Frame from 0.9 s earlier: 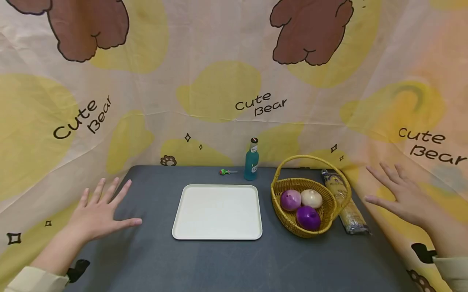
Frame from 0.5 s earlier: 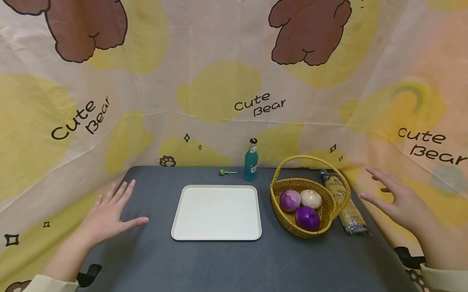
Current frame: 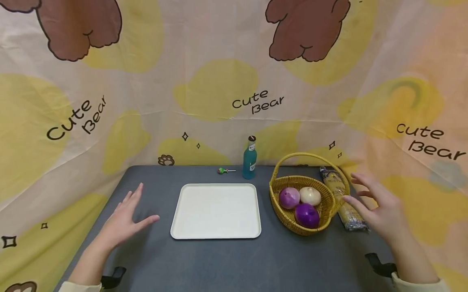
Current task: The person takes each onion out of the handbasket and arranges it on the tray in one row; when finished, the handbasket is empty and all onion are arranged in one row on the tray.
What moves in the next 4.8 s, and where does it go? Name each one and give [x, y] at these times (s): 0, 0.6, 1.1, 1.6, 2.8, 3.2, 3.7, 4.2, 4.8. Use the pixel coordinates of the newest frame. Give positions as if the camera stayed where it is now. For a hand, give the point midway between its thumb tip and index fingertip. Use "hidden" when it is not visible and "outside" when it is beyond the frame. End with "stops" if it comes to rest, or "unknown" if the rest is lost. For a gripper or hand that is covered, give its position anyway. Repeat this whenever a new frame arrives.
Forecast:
dark purple onion: [307, 216] [307, 216] [307, 216] [307, 216] [305, 214] [308, 211] [307, 205] [295, 203] [282, 199]
left hand: [146, 200] [169, 208] [181, 221] [180, 224] [179, 225] unknown
right hand: [345, 188] [320, 191] [305, 196] [303, 205] [300, 213] [303, 210] [302, 204] [291, 203] [277, 199]

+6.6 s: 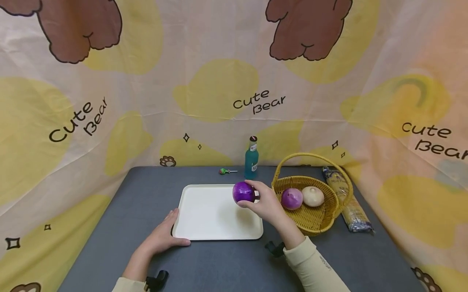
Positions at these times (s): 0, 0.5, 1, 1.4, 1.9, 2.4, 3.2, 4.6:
dark purple onion: [244, 193] [231, 194] [218, 196] [211, 195] [204, 196] [197, 199] [194, 204] [194, 206]
right hand: [238, 192] [225, 194] [212, 195] [206, 194] [198, 195] [191, 196] [187, 202] [197, 189]

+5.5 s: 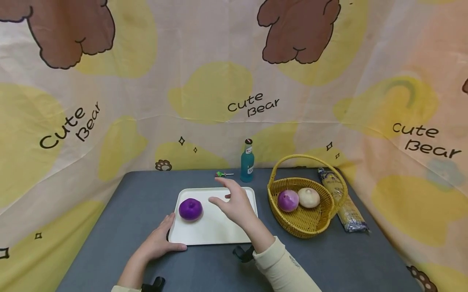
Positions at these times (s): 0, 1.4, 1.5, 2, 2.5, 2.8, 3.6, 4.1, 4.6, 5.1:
light purple onion: [288, 201] [288, 201] [288, 201] [288, 201] [288, 201] [288, 201] [286, 200] [285, 200] [289, 191] [284, 187]
right hand: [208, 188] [241, 189] [243, 189] [255, 187] [272, 186] [278, 186] [280, 196] [282, 197] [287, 190] [283, 185]

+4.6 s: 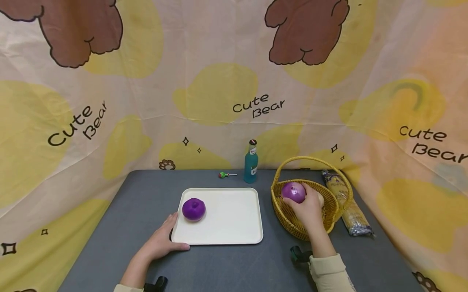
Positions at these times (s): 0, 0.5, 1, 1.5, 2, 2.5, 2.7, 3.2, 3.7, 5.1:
light purple onion: [294, 193] [289, 188] [279, 190] [264, 193] [254, 195] [244, 197] [240, 199] [232, 201] [225, 205] [215, 211]
right hand: [291, 192] [287, 187] [277, 188] [261, 192] [252, 195] [242, 197] [238, 198] [230, 200] [222, 205] [216, 206]

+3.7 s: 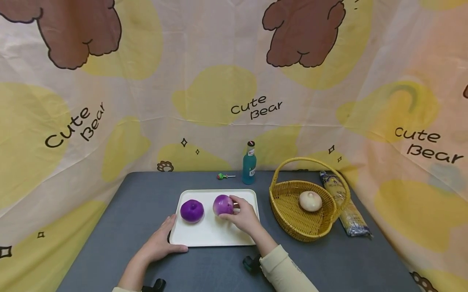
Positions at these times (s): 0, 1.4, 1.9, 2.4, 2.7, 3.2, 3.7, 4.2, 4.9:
light purple onion: [224, 206] [214, 213] [214, 211] stops
right hand: [221, 206] [215, 207] [213, 209] [216, 208] [219, 205] [225, 197] [233, 196] [244, 197] [264, 192]

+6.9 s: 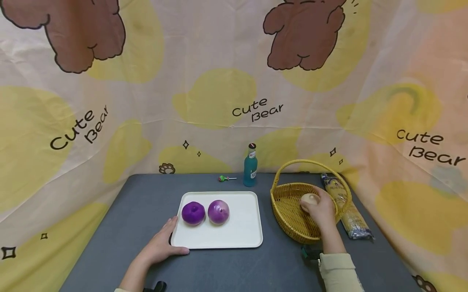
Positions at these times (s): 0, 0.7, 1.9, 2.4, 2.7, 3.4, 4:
white onion: [311, 203] [311, 203] [305, 197] [299, 197] [292, 196] [272, 200] [260, 204]
right hand: [305, 193] [308, 199] [302, 193] [296, 194] [289, 194] [267, 199] [255, 203]

